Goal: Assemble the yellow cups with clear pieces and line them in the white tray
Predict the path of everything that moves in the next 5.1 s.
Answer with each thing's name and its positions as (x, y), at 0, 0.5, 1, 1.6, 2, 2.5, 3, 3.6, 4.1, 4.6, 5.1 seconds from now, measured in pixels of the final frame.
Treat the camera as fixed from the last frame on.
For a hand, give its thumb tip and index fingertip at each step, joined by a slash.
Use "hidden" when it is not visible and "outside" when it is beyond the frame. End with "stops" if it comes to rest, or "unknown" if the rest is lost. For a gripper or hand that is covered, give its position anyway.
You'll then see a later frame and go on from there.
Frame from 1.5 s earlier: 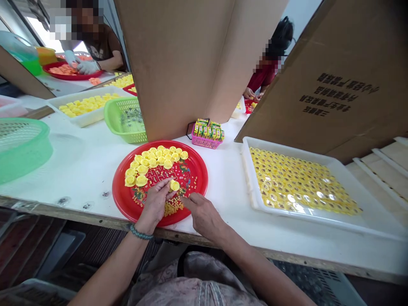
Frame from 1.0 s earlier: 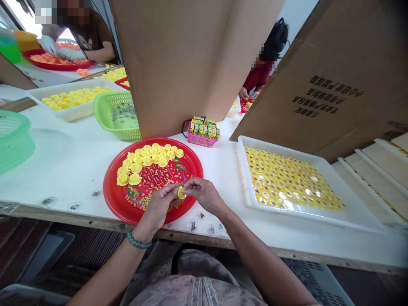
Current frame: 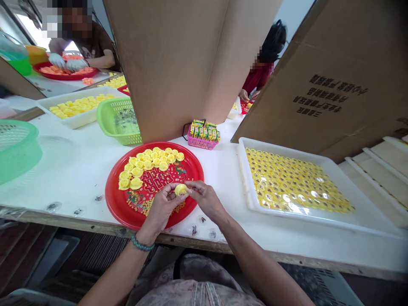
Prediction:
left hand: (186, 195)/(182, 185) (181, 195)/(177, 185) (185, 194)/(179, 183) (185, 195)/(180, 187) (186, 194)/(181, 188) (187, 198)/(182, 188) (186, 199)/(182, 188) (183, 204)/(176, 189) (182, 205)/(175, 191) (180, 197)/(176, 183) (173, 190)/(172, 183)
right hand: (187, 189)/(183, 183) (181, 202)/(176, 187) (185, 198)/(181, 184) (184, 200)/(180, 186) (182, 200)/(180, 187) (187, 190)/(182, 188) (183, 200)/(180, 188) (187, 199)/(184, 186) (182, 196)/(177, 193) (184, 202)/(180, 186) (176, 196)/(179, 188)

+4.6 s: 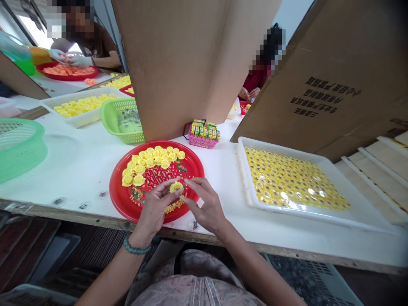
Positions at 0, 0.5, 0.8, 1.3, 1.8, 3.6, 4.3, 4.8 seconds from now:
yellow cup: (177, 188) (177, 185) (178, 187) (182, 188) (177, 188) (279, 186) hidden hidden
clear plastic piece: (177, 188) (177, 185) (179, 188) (183, 190) (178, 190) (280, 185) hidden hidden
left hand: (182, 192)/(178, 179) (175, 185)/(174, 179) (175, 186)/(175, 180) (180, 189)/(180, 182) (183, 189)/(176, 177) unknown
right hand: (185, 196)/(182, 181) (178, 191)/(180, 184) (179, 191)/(178, 186) (186, 192)/(181, 187) (180, 193)/(178, 186) (279, 183)/(280, 184) unknown

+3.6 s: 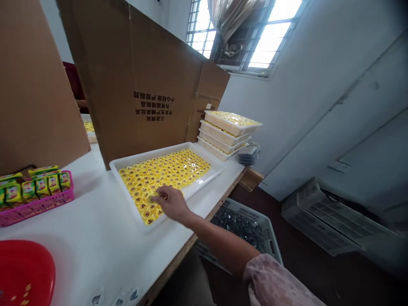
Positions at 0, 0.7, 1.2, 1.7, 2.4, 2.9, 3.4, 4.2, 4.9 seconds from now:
clear plastic piece: hidden (97, 298) (97, 298) (97, 298) (97, 298) (97, 298) (95, 293) (92, 287) outside

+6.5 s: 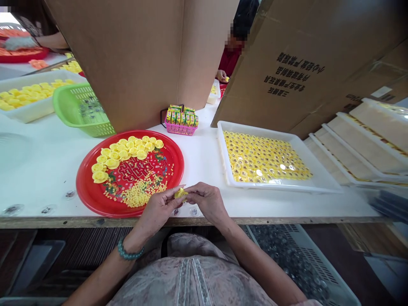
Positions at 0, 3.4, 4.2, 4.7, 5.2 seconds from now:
right hand: (186, 196)/(183, 192) (221, 198)/(227, 186) (201, 205)/(201, 197) (199, 211)/(199, 202) (205, 203)/(206, 195)

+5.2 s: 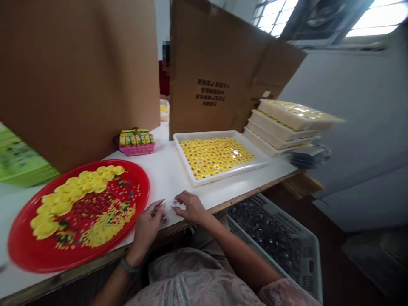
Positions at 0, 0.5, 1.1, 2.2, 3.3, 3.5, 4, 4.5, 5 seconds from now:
yellow cup: (45, 229) (45, 229) (45, 229) (85, 217) (100, 203) (100, 203) (93, 206) (101, 208) (116, 204)
clear plastic piece: hidden (156, 200) (131, 204) (127, 208) (116, 206) (115, 205) (112, 205) (110, 204) (124, 200)
left hand: (165, 207)/(164, 203) (152, 197)/(154, 196) (131, 204)/(126, 202) (82, 213)/(85, 212) (105, 207)/(104, 199) (105, 205)/(102, 198) (98, 209)/(97, 200) (107, 209)/(107, 203) (116, 207)/(119, 200)
right hand: (173, 210)/(173, 202) (159, 202)/(151, 200) (125, 210)/(124, 210) (126, 209)/(127, 210) (113, 208)/(107, 207) (119, 206)/(115, 205) (127, 206)/(127, 209) (111, 200)/(108, 206) (120, 199)/(124, 197)

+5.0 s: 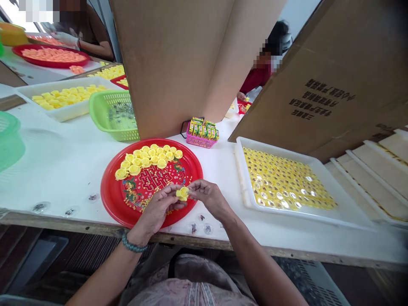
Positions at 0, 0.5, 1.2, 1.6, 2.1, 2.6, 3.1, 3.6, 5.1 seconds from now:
yellow cup: (182, 194) (182, 193) (192, 194) (195, 194) (201, 195) (202, 196) (203, 192) (205, 198) hidden
clear plastic piece: (189, 193) (193, 196) (195, 197) (196, 199) (198, 197) (198, 199) (199, 195) (199, 200) hidden
left hand: (181, 197)/(182, 189) (182, 189)/(182, 182) (190, 191)/(189, 187) (189, 193)/(190, 189) (195, 197)/(195, 192) (198, 199)/(196, 192) (199, 198)/(197, 191) (203, 204)/(198, 195) (210, 222)/(220, 220)
right hand: (188, 191)/(188, 189) (194, 198)/(193, 192) (194, 197)/(197, 195) (198, 197)/(200, 195) (198, 196)/(201, 195) (200, 197)/(201, 197) (201, 197)/(202, 195) (206, 197)/(200, 195) unknown

